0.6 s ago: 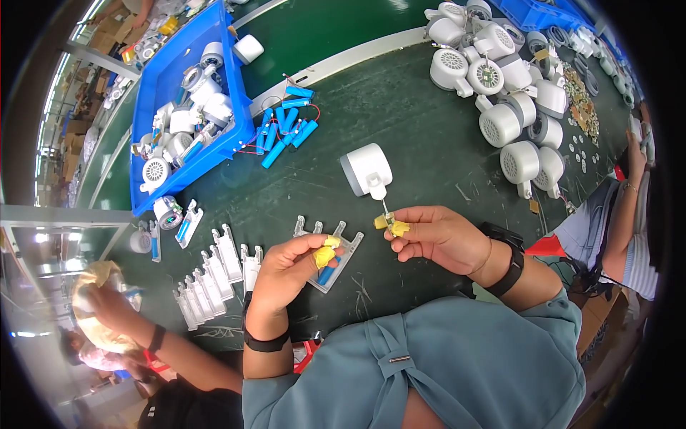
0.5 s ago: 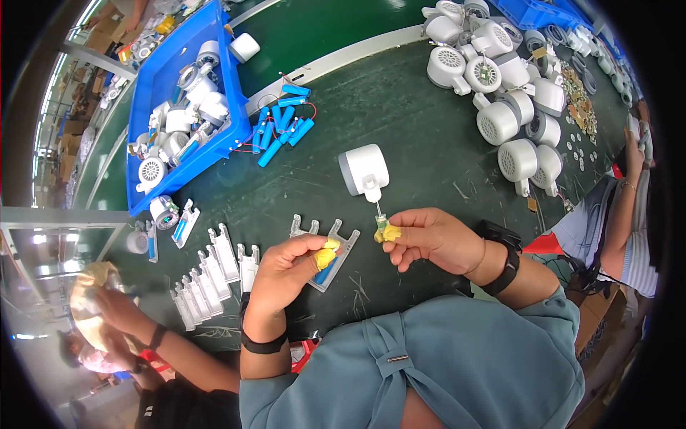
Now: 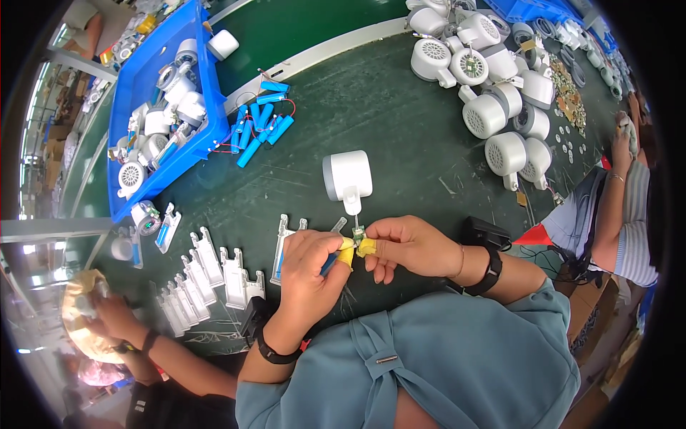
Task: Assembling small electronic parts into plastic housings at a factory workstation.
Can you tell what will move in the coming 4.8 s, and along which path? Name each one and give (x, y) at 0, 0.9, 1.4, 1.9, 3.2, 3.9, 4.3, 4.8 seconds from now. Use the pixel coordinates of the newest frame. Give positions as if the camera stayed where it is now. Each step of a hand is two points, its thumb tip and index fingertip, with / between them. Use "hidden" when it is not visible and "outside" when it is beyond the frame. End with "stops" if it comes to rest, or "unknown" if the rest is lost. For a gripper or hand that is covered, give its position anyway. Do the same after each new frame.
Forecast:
white fan head with wired circuit board: (348, 176) (350, 187) (348, 185) (348, 187) (352, 192) (347, 191) (348, 195) (358, 215)
white plastic holder with blue battery: (331, 257) (331, 257) hidden hidden hidden hidden hidden (354, 283)
left hand: (341, 262)/(341, 244) (338, 261)/(341, 245) (342, 254)/(343, 241) (340, 263)/(346, 240) (349, 254)/(347, 231) (340, 254)/(343, 235) (341, 265)/(341, 244) (363, 281)/(369, 264)
right hand: (371, 248)/(360, 254) (373, 249)/(365, 251) (370, 246)/(363, 243) (363, 252)/(365, 248) (360, 259)/(368, 254) (364, 245)/(368, 242) (377, 217)/(375, 175) (360, 232)/(364, 179)

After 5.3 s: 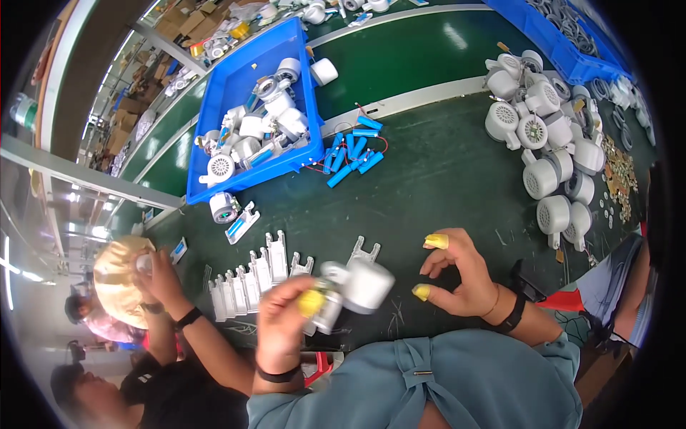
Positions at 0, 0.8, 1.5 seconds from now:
left hand: (313, 301)/(321, 288) (338, 116)/(333, 87) (319, 90)/(311, 71)
right hand: (422, 288)/(426, 240) (416, 266)/(414, 240) (405, 268)/(403, 251)

